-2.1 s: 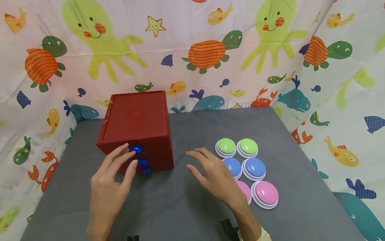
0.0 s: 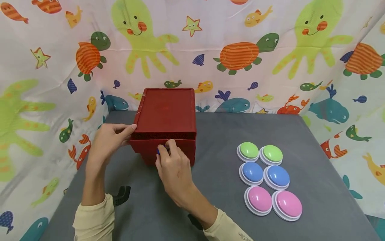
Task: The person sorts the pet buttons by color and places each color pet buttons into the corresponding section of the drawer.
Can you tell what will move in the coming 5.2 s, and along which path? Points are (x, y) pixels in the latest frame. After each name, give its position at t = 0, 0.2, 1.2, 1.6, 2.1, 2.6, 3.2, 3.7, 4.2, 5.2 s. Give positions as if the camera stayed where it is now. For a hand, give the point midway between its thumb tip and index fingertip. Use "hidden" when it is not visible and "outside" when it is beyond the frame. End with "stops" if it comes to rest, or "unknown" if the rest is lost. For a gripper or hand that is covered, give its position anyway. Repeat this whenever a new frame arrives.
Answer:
red drawer with blue knob: (162, 145) (160, 155) (159, 172) stops
green pet button: (248, 151) (248, 151) (248, 151) (248, 151) (248, 151) (246, 151) (245, 151) (242, 142) (238, 134) (219, 129)
right hand: (160, 150) (159, 160) (156, 179) (207, 156) (245, 145) (240, 147) (239, 148) (237, 140) (235, 133) (217, 130)

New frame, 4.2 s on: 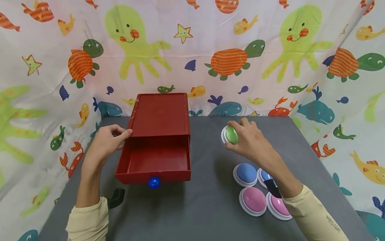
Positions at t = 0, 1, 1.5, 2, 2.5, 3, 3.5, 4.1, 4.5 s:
green pet button: (232, 135) (213, 130) (185, 135) (138, 152) (135, 162) (138, 164) (142, 162) stops
right hand: (228, 134) (211, 131) (182, 136) (135, 152) (133, 163) (138, 156) (190, 140) (258, 149) (258, 154)

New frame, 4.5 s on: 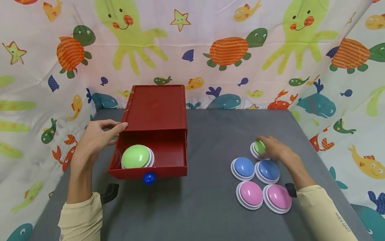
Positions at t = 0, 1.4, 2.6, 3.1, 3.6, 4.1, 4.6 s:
green pet button: (260, 149) (236, 127) (166, 143) (165, 155) stops
right hand: (257, 149) (231, 126) (164, 144) (162, 155) stops

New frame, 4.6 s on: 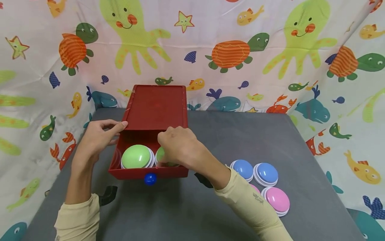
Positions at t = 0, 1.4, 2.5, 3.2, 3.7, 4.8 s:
red drawer with blue knob: (150, 173) (149, 172) (153, 142) (155, 136) stops
right hand: (162, 156) (150, 178) (152, 149) (156, 143) (163, 157) (156, 156)

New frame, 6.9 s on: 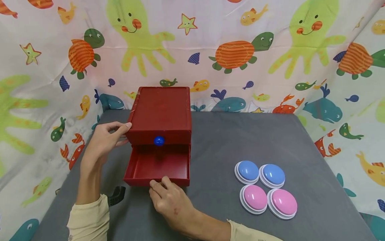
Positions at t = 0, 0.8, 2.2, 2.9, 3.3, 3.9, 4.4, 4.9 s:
blue pet button: (247, 171) hidden (226, 151) (151, 163) (142, 162) (144, 167) (144, 171) (148, 168)

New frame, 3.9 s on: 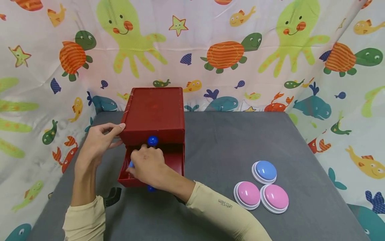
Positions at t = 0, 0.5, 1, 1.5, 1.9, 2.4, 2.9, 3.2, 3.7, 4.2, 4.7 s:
blue pet button: (265, 171) (265, 171) (265, 171) (265, 171) (265, 169) (263, 169) (258, 156) (250, 156) (231, 156) (200, 157) (169, 160)
right hand: (135, 165) (135, 160) (148, 162) (230, 144) (255, 166) (257, 171) (253, 158) (247, 157) (226, 157) (194, 158) (166, 161)

